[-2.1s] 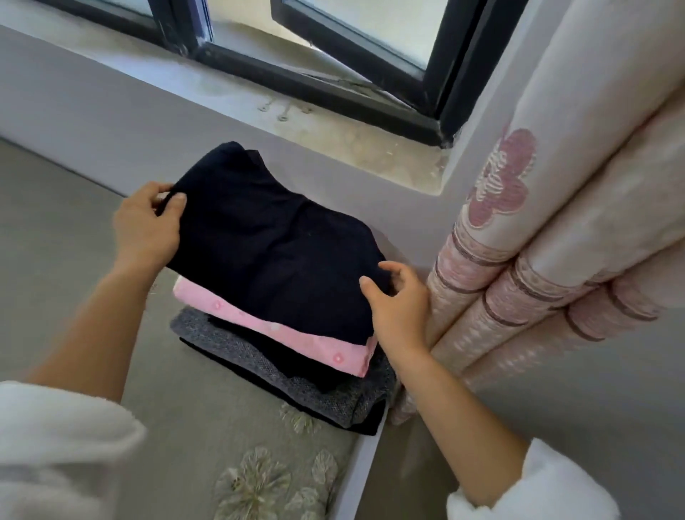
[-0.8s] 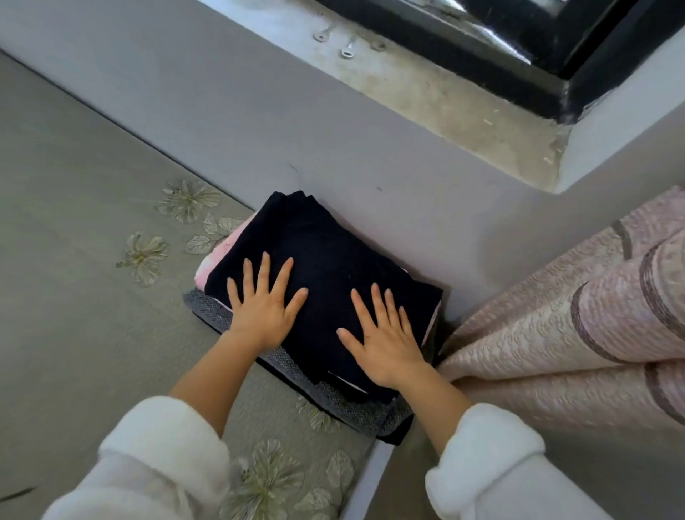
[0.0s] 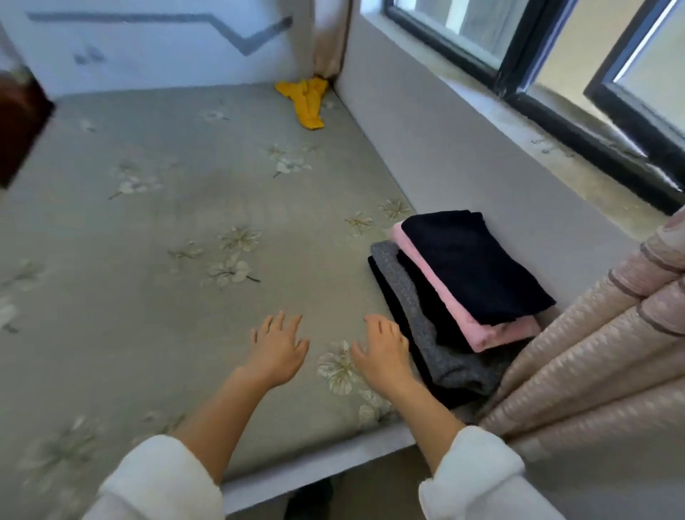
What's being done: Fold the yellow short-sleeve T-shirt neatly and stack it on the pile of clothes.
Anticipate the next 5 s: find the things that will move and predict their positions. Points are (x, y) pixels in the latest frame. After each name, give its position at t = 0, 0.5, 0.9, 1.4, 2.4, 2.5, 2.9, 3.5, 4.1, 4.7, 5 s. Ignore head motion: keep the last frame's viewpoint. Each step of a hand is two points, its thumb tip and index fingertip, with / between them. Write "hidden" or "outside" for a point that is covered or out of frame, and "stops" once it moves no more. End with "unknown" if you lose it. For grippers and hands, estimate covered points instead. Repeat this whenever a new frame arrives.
left hand: (306, 333)/(297, 310) outside outside outside outside outside outside outside (19, 49)/(35, 51) (95, 53)/(107, 57) (152, 71)/(161, 75)
right hand: (355, 339)/(365, 316) outside outside outside outside outside outside outside (26, 63)/(47, 64) (96, 64)/(112, 68) (150, 79)/(163, 84)

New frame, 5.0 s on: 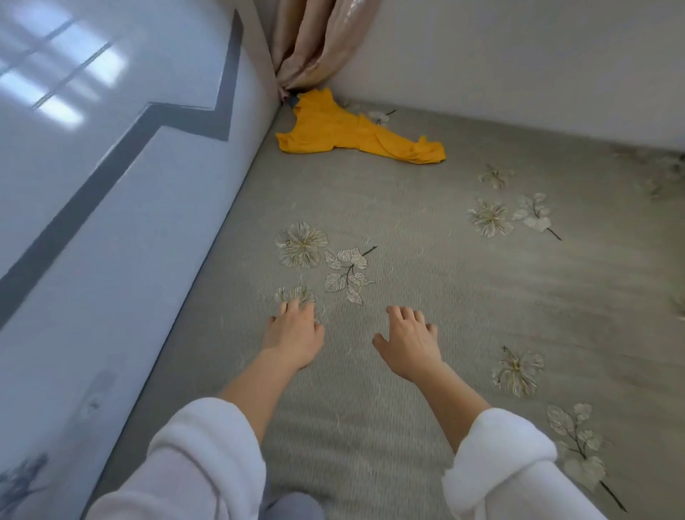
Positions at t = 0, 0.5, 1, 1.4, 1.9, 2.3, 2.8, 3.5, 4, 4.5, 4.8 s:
yellow short-sleeve T-shirt: (345, 132) (345, 132) (345, 132) (345, 132) (353, 165) (361, 204) (357, 279) (363, 436) outside (360, 519) outside
left hand: (316, 318)/(312, 305) (314, 216)/(305, 198) (314, 202)/(303, 187) (314, 201)/(303, 185) (314, 204)/(304, 189) (320, 206)/(332, 197) (310, 320)/(312, 316) (307, 490)/(312, 488) outside outside (295, 518)/outside
right hand: (375, 329)/(388, 309) (347, 252)/(363, 235) (350, 236)/(363, 234) (366, 155)/(376, 139) (369, 219)/(368, 213) (362, 254)/(363, 249) (371, 343)/(370, 334) (386, 519)/(385, 506) outside outside outside

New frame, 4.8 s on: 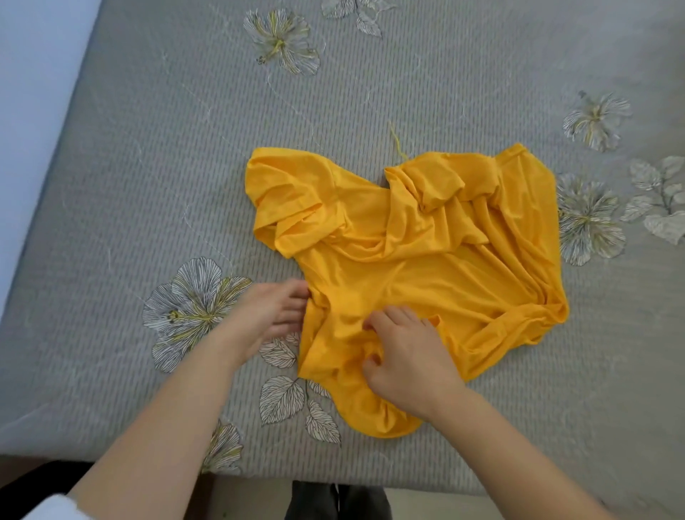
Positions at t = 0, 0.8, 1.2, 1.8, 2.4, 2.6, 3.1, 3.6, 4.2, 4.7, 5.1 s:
yellow short-sleeve T-shirt: (405, 273) (542, 250) hidden hidden hidden hidden outside (565, 231) (592, 234) (611, 239) (574, 245)
left hand: (312, 286)/(314, 296) (294, 128)/(232, 97) unknown
right hand: (361, 354)/(362, 328) (665, 227)/outside unknown

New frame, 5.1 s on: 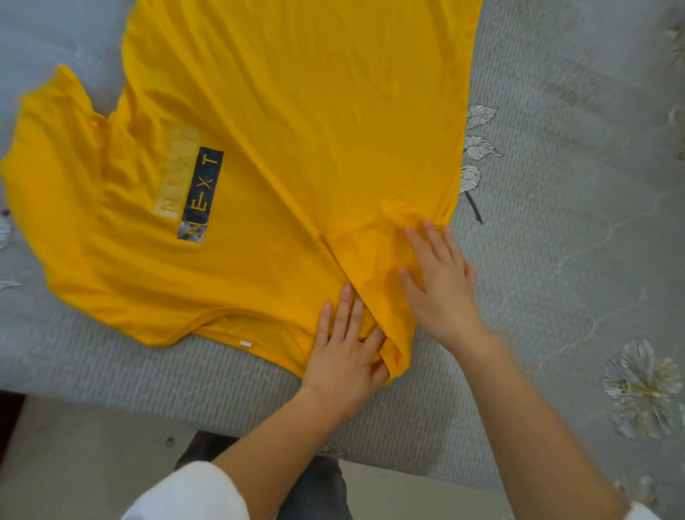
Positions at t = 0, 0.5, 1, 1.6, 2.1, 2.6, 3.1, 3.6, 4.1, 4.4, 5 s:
yellow short-sleeve T-shirt: (289, 161) (281, 146) (268, 142) (275, 156) (279, 163) (273, 211) (257, 249) (284, 179) (289, 179) (295, 184) (291, 170)
left hand: (385, 363)/(378, 325) (62, 250)/(26, 226) (18, 188)/(9, 196) (139, 294)/(137, 267) (116, 336)/(156, 295) (130, 335)/(132, 353) (82, 293)/(87, 288) (157, 15)/outside (218, 148)/(204, 110) (246, 44)/(218, 13) (339, 185)/(331, 145)
right hand: (403, 263)/(409, 223) (220, 286)/(229, 230) (182, 308)/(202, 248) (182, 311)/(203, 252) (331, 372)/(343, 312) (368, 387)/(362, 408) (386, 326)/(373, 312) (454, 82)/(467, 84) (431, 167)/(450, 147) (418, 96)/(427, 85) (402, 159)/(402, 121)

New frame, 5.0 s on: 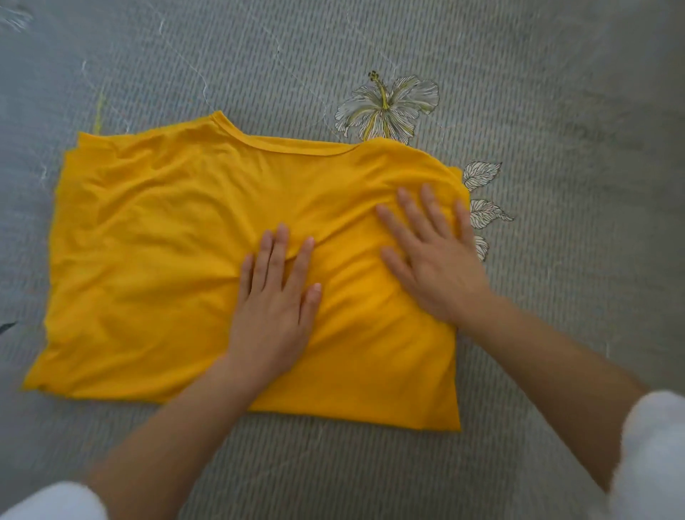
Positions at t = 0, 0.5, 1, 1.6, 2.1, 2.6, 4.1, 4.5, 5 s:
yellow short-sleeve T-shirt: (257, 273) (253, 271) (223, 278) (123, 288) (166, 284) (181, 405) hidden hidden hidden
left hand: (313, 283)/(302, 236) (475, 393)/(420, 318) (353, 374)/(381, 356) outside/(22, 390) (117, 386)/(123, 376) (58, 421)/(32, 382) unknown
right hand: (385, 244)/(383, 199) (433, 196)/(455, 190) (411, 172)/(435, 173) (186, 172)/(197, 164) (275, 268)/(285, 279) (278, 320)/(268, 291) unknown

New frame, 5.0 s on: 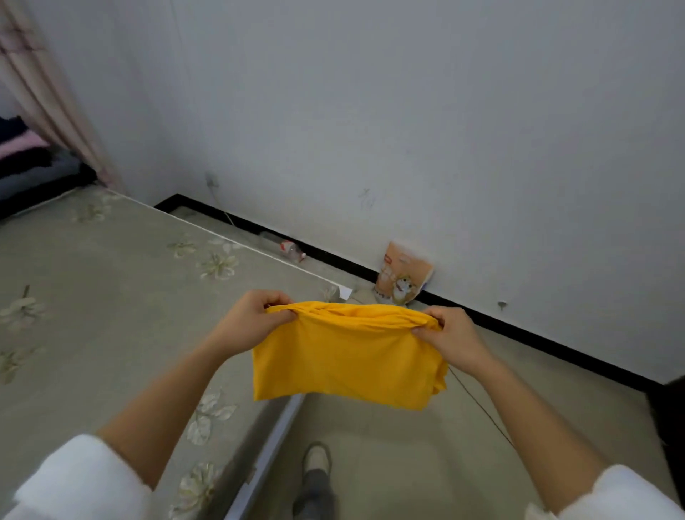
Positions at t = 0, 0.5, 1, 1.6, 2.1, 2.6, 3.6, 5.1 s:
yellow short-sleeve T-shirt: (348, 352) (378, 215) (372, 160) (298, 142) (199, 118) (111, 101) outside outside
left hand: (293, 312)/(298, 315) (339, 202)/(345, 201) (341, 157)/(343, 156) (270, 139)/(268, 145) (170, 123)/(169, 123) (75, 108)/(70, 106) outside outside
right hand: (410, 327)/(413, 331) (415, 212)/(414, 212) (397, 150)/(395, 155) (314, 131)/(310, 131) (217, 107)/(213, 107) (128, 88)/(122, 88) outside outside

